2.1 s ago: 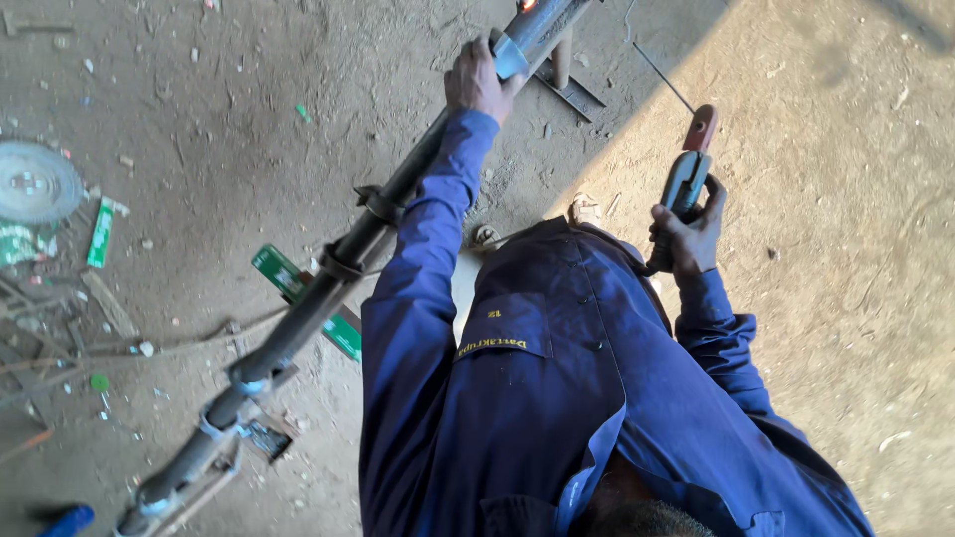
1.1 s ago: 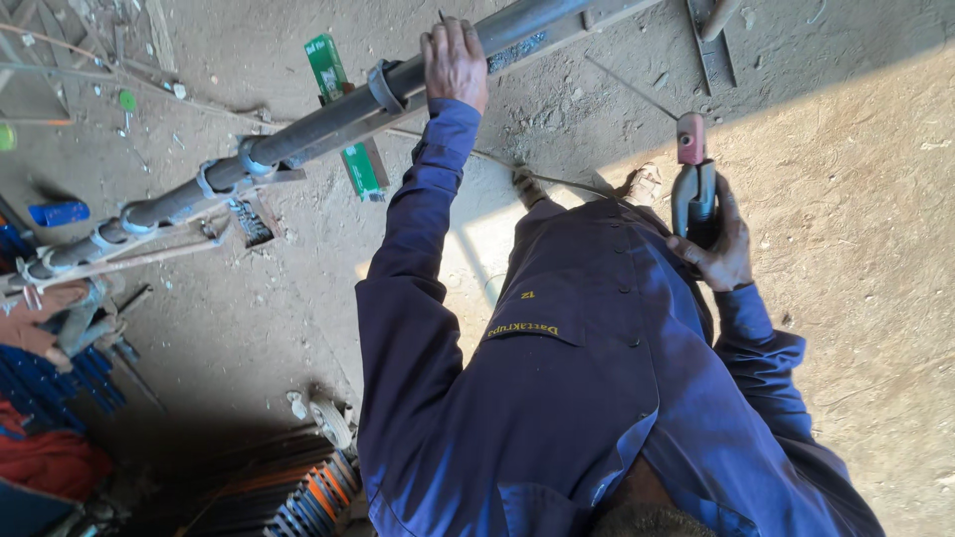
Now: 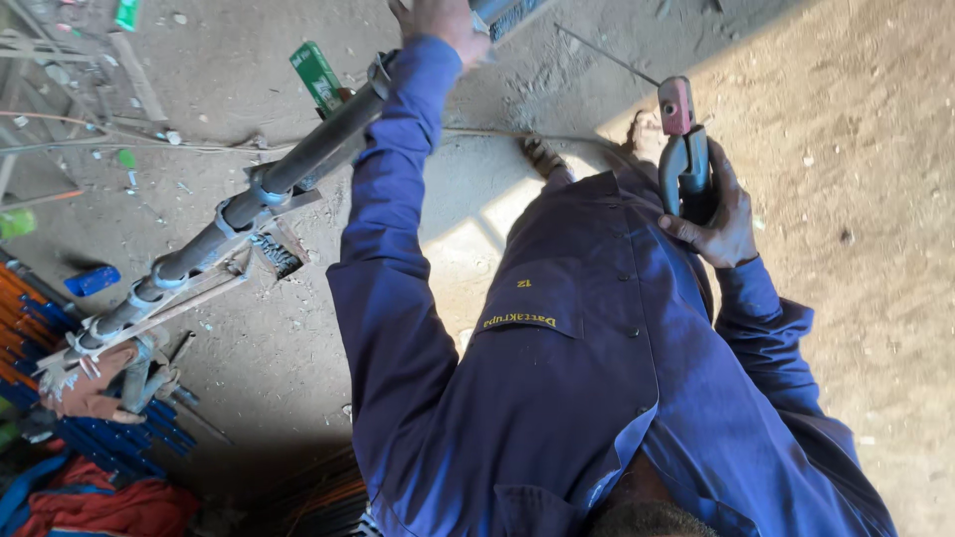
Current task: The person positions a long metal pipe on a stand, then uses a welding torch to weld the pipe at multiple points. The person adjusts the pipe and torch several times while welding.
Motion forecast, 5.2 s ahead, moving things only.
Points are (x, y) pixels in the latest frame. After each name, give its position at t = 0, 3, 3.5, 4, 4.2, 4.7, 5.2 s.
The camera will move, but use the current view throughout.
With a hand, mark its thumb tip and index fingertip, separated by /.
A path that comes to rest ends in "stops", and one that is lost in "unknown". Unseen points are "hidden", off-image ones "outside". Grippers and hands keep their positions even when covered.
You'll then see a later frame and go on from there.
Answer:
welding electrode holder with red tip: (685, 161) (633, 146) (629, 143) (629, 141) (652, 144) (706, 142) (751, 108)
left hand: (478, 40)/outside (466, 50)/(440, 13) (469, 47)/(442, 9) (464, 53)/(439, 18) (459, 53)/(436, 13) (451, 56)/(426, 23) (508, 77)/(475, 39)
right hand: (658, 223)/(711, 140) (614, 211)/(651, 119) (613, 208)/(650, 116) (611, 206)/(654, 116) (630, 208)/(681, 121) (682, 207)/(730, 121) (727, 186)/(771, 79)

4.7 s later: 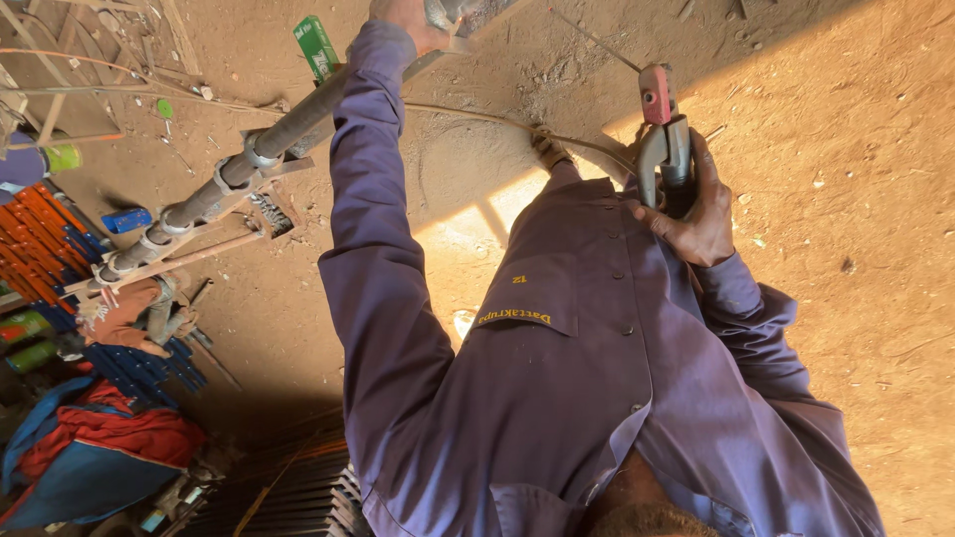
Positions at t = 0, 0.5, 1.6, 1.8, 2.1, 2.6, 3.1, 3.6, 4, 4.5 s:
welding electrode holder with red tip: (666, 149) (702, 119) outside outside outside outside outside outside outside outside
black welding cable: (500, 119) (500, 119) (460, 122) (481, 55) (513, 28) (527, 23) (521, 30) (525, 40) (525, 41) (505, 45)
left hand: (447, 38)/(426, 2) (495, 63)/(462, 22) (572, 157)/(549, 142) (594, 153)/(559, 134) (603, 163)/(572, 136) (608, 163)/(572, 138) (611, 163)/(573, 136) (612, 165)/(573, 140) (613, 164)/(577, 139) (615, 155)/(571, 142)
right hand: (635, 211)/(692, 130) (670, 194)/(727, 92) outside outside outside outside outside outside outside outside

